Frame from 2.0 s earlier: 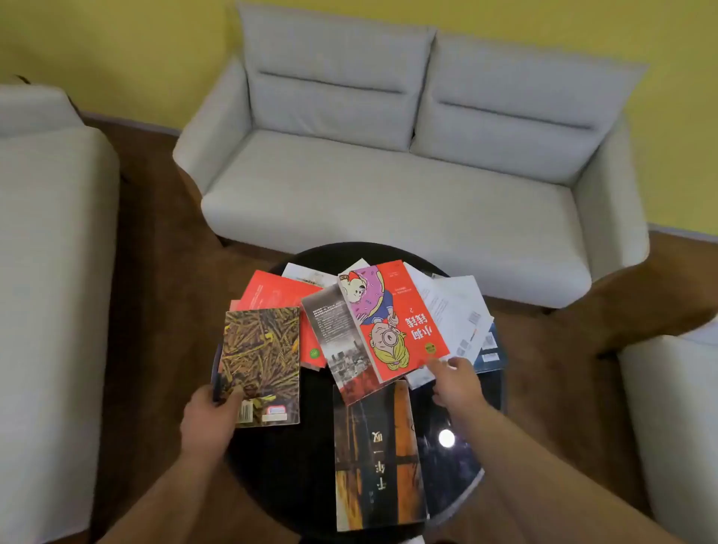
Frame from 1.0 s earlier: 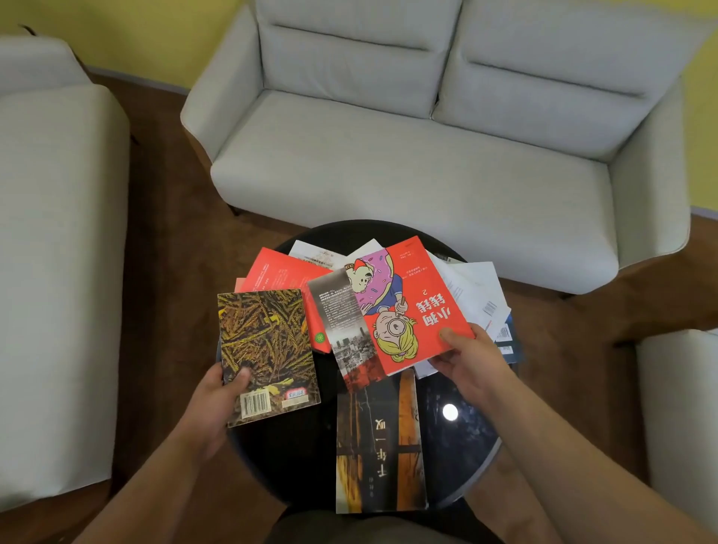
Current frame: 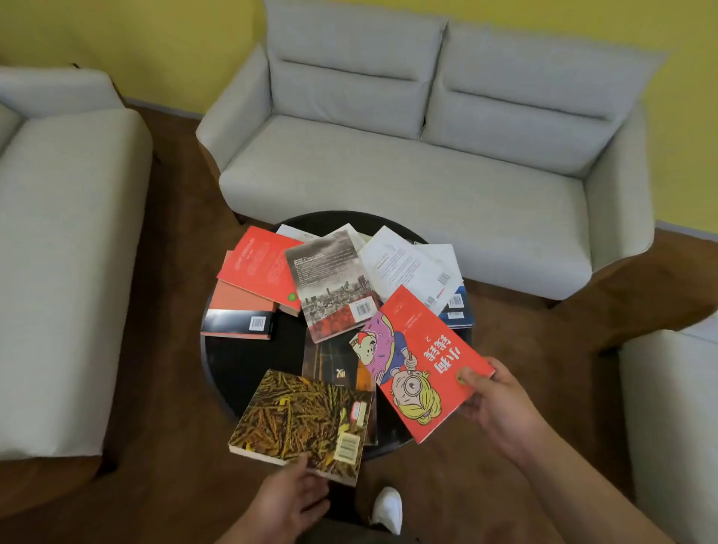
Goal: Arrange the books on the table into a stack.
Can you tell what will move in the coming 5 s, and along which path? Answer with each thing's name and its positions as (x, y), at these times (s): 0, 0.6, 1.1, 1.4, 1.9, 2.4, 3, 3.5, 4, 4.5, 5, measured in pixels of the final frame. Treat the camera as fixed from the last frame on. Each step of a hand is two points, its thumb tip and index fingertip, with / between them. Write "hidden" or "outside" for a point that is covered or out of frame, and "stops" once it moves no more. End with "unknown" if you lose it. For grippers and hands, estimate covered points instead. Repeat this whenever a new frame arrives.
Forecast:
dark book with orange sunset cover: (337, 368) (337, 368) (337, 368) (337, 368) (337, 368) (314, 354) (337, 351) (332, 400) (348, 348) (348, 350) hidden
brown twig-patterned book: (305, 425) (333, 422) (338, 417) (333, 426) (320, 448) (332, 496) (363, 530) (359, 438) (356, 359) (348, 362) hidden
red book with cartoon girl: (420, 361) (437, 396) (442, 406) (391, 391) (369, 399) (345, 418) (357, 432) (360, 482) (356, 385) (347, 386) (345, 404)
left hand: (307, 455)/(321, 469) (315, 434)/(296, 376) (317, 433)/(301, 434) (306, 416)/(303, 434) (328, 395)/(318, 399) (334, 394)/(316, 408) (338, 418)/(337, 418) (333, 473)/(331, 467) (327, 400)/(327, 363) (326, 402)/(320, 351) (338, 394)/(338, 382)
right hand: (459, 367)/(459, 367) (484, 394)/(480, 395) (493, 349)/(477, 363) (432, 405)/(435, 402) (387, 402)/(397, 400) (363, 414)/(372, 409) (376, 411)/(373, 417) (379, 449)/(371, 456) (377, 395)/(374, 352) (365, 399)/(382, 346) (362, 382)/(362, 379)

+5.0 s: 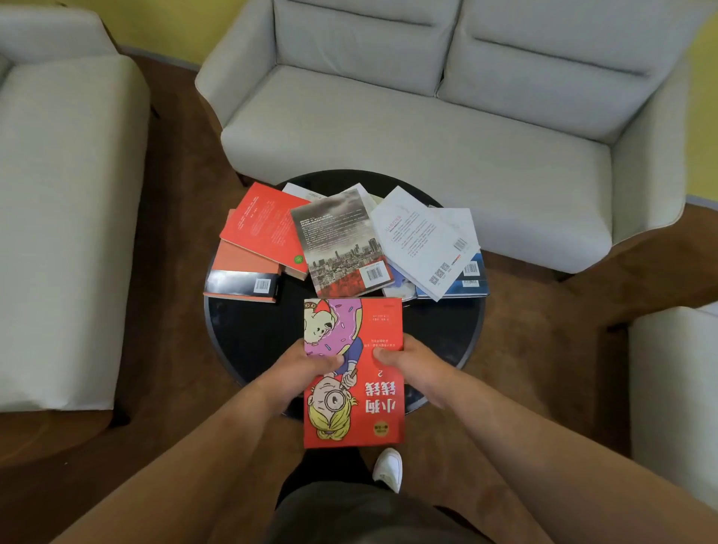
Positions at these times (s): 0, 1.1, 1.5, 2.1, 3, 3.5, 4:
gray cityscape book: (341, 245) (341, 241) (331, 234) (332, 349) (311, 353) hidden hidden
white book with QR codes: (421, 242) (418, 249) (419, 257) (437, 297) (359, 363) (353, 361) (352, 365)
left hand: (346, 359)/(346, 348) (321, 281)/(320, 277) (317, 247)/(309, 247) (318, 377)/(318, 368) (312, 340)/(320, 339) (321, 332)/(325, 329) (328, 351)/(318, 329)
right hand: (371, 348)/(370, 346) (438, 244)/(451, 234) (427, 258)/(456, 244) (458, 294)/(454, 293) (387, 358)/(390, 352) (378, 351)/(384, 348) (375, 353)/(387, 337)

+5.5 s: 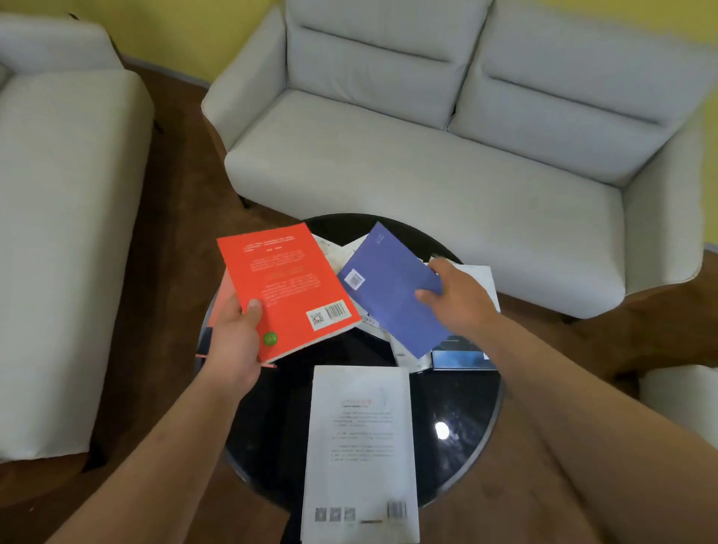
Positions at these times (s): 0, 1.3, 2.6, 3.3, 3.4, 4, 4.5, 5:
red book with green sticker: (287, 290) (325, 457) outside (353, 540) (353, 540) hidden hidden hidden
purple-blue book: (398, 289) (404, 476) (361, 466) (357, 455) stops
orange book with black band: (220, 308) (220, 308) (220, 308) (220, 308) (220, 308) (220, 308) (251, 309) (250, 314)
white and blue To Live book: (473, 303) (473, 303) (473, 303) (473, 303) (473, 303) (473, 303) (464, 316) (461, 319)
left hand: (253, 293)/(261, 279) (323, 415)/(327, 403) (305, 462)/(331, 494) (318, 429)/(323, 440) (326, 415)/(329, 412) (274, 340)/(281, 348) (235, 325)/(212, 339) (241, 345)/(228, 346)
right hand: (420, 290)/(427, 279) (409, 455)/(410, 432) (371, 385)/(373, 373) (373, 399)/(385, 388) (372, 414)/(368, 414) (444, 366)/(441, 374) (461, 334)/(493, 333) (471, 334)/(477, 340)

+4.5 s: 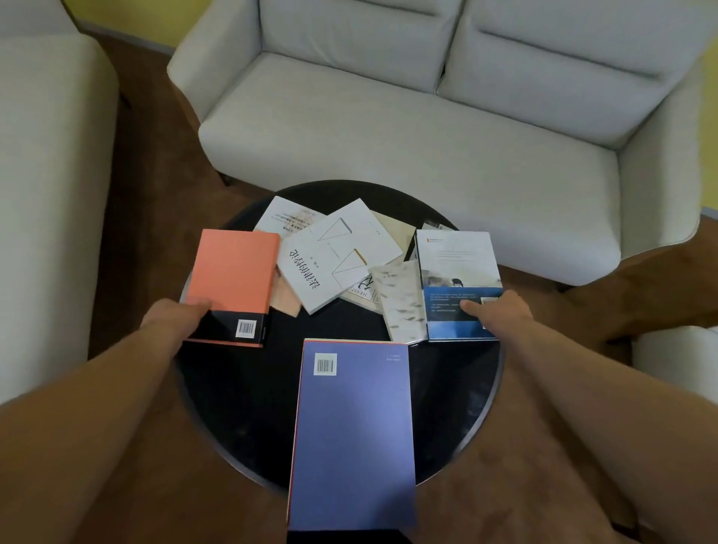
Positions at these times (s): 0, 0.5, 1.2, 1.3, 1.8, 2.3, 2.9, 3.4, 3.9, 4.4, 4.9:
orange book with black band: (230, 285) (230, 290) (198, 270) (188, 273) (349, 427) (320, 440) (295, 387) hidden hidden hidden hidden
white and blue To Live book: (461, 284) (458, 287) (475, 289) (483, 293) (494, 394) (406, 440) (375, 438) (359, 435) stops
left hand: (214, 303)/(190, 319) (222, 324)/(208, 326) (175, 290)/(163, 275) (162, 300)/(155, 283) (335, 456)/(320, 446) (286, 431)/(319, 443) (318, 421)/(318, 408) (327, 394)/(329, 358) (337, 413)/(335, 412) (337, 416)/(331, 397) (332, 414)/(321, 392)
right hand: (458, 302)/(492, 300) (470, 300)/(476, 307) (496, 291)/(503, 289) (509, 298)/(515, 293) (516, 403)/(517, 367) (354, 508)/(369, 440) (405, 441)/(400, 426) (392, 430)/(403, 383) (391, 427)/(392, 400) (391, 420)/(390, 393) (386, 431)/(393, 387)

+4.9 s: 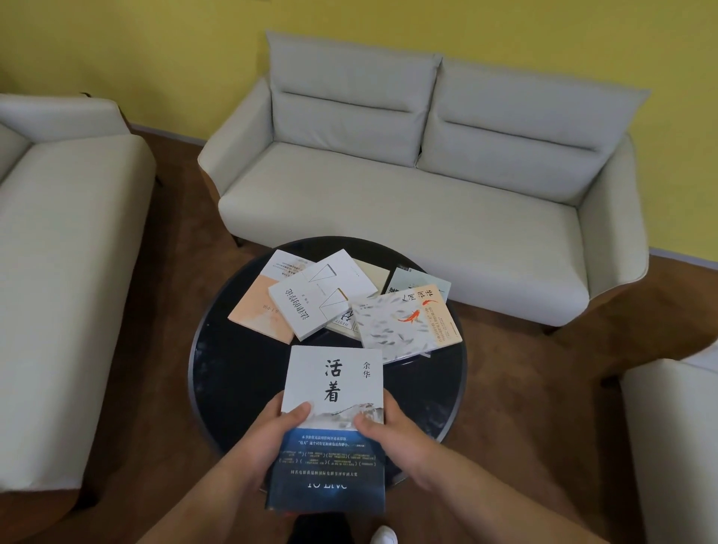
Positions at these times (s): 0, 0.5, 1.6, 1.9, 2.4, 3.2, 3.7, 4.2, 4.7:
white book with scales drawing: (322, 294) (322, 294) (322, 275) (309, 246) (315, 423) (316, 447) (316, 447) (316, 447) hidden
book with red fish cover: (406, 324) (406, 324) (415, 321) (427, 320) (452, 358) (430, 371) (389, 348) (345, 406) (342, 414)
left hand: (310, 407)/(304, 394) (283, 338)/(274, 333) (300, 280)/(300, 273) (281, 276)/(274, 269) (282, 450)/(281, 441) (283, 434)/(251, 391) (337, 357)/(330, 368) (303, 408)/(293, 409) (295, 403)/(303, 387)
right hand: (351, 416)/(361, 388) (406, 361)/(391, 373) (424, 324)/(422, 323) (444, 328)/(439, 324) (475, 372)/(466, 369) (446, 420)/(436, 388) (405, 347)/(426, 266) (360, 408)/(353, 407) (352, 420)/(364, 389)

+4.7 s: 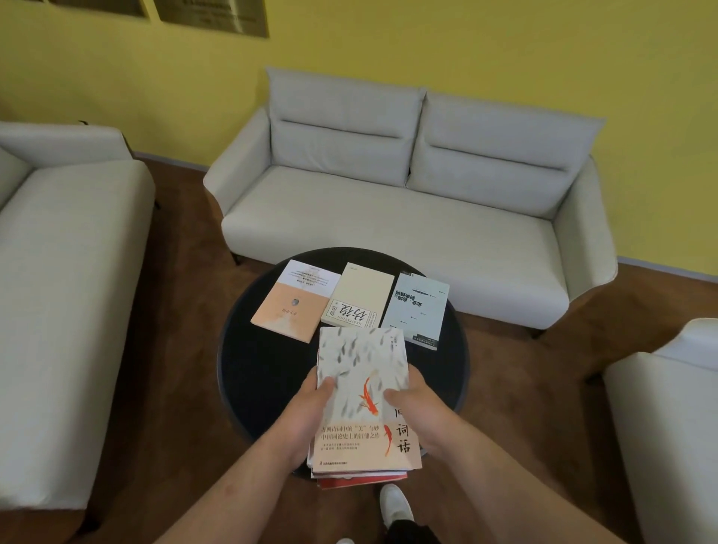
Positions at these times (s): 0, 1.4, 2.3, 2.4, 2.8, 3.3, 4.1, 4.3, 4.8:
book with red fish cover: (365, 398) (355, 424) stops
cream book with black calligraphy: (359, 297) (359, 297) (367, 294) (369, 295) (372, 300) (370, 247) (346, 390) (353, 383) (360, 388)
pale blue book with black title: (415, 310) (415, 310) (418, 307) (420, 310) (424, 313) (439, 297) (471, 318) (465, 331) (454, 346)
left hand: (334, 378)/(338, 366) (338, 291)/(331, 290) (349, 302)/(345, 303) (351, 301)/(346, 302) (361, 309)/(359, 313) (357, 257)/(356, 249) (324, 376)/(338, 353) (328, 348)/(338, 326) (352, 417)/(379, 387)
right hand: (382, 393)/(388, 368) (428, 327)/(429, 327) (434, 329)/(432, 326) (438, 333)/(435, 329) (446, 337)/(442, 331) (456, 307)/(456, 303) (506, 344)/(502, 334) (503, 353)/(496, 343) (500, 379)/(480, 344)

